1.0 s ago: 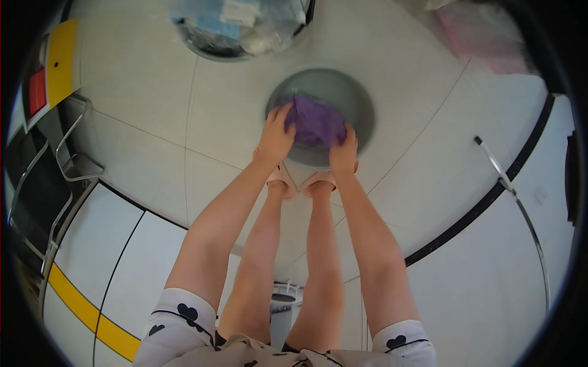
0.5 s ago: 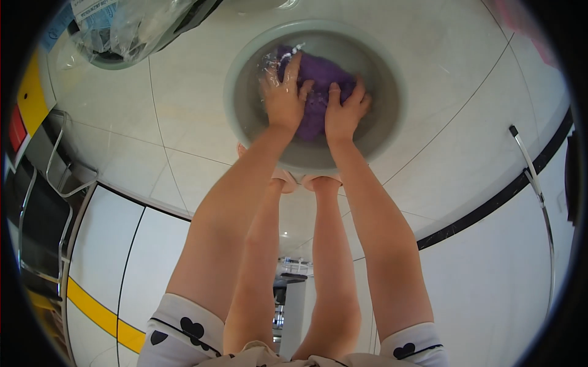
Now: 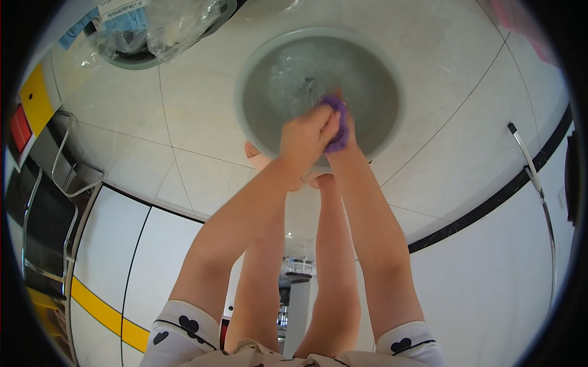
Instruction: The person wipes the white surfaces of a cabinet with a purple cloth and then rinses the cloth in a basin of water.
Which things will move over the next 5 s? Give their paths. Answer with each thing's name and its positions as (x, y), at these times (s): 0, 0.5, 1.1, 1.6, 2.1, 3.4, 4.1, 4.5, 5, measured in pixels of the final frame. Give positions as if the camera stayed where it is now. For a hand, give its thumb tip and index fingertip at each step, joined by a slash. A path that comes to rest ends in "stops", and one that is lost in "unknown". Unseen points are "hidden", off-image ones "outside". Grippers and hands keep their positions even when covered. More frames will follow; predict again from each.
purple cloth: (336, 123) (317, 86) (328, 111) (318, 100) (316, 115) (311, 102) (310, 75) (311, 89) (307, 141)
left hand: (327, 116)/(316, 120) (308, 103)/(310, 82) (290, 89)/(279, 83) (305, 102)/(304, 72) (342, 148)/(330, 146) (325, 128)/(310, 123) (305, 94)/(304, 59) (300, 112)/(306, 96) (294, 128)/(299, 112)
right hand: (330, 94)/(315, 102) (323, 110)/(341, 100) (355, 133)/(359, 124) (332, 97)/(351, 88) (325, 90)/(311, 93) (319, 93)/(308, 91) (318, 95)/(335, 75) (320, 103)/(342, 93) (322, 143)/(315, 131)

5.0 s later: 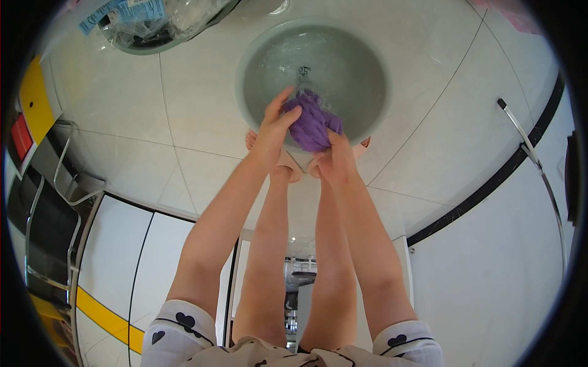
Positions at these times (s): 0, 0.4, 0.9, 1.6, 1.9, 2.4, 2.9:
purple cloth: (311, 122) (327, 134) (320, 126) (323, 161) (328, 180) (358, 277) outside
left hand: (299, 108)/(303, 95) (334, 151)/(334, 137) (337, 121)/(326, 125) (316, 158)/(327, 148) (277, 208)/(286, 183) (275, 270)/(267, 247) outside
right hand: (325, 124)/(318, 114) (334, 107)/(312, 108) (320, 108)/(308, 109) (334, 128)/(327, 125) (360, 167)/(345, 154) (380, 308)/(397, 255) (421, 354)/(439, 332)

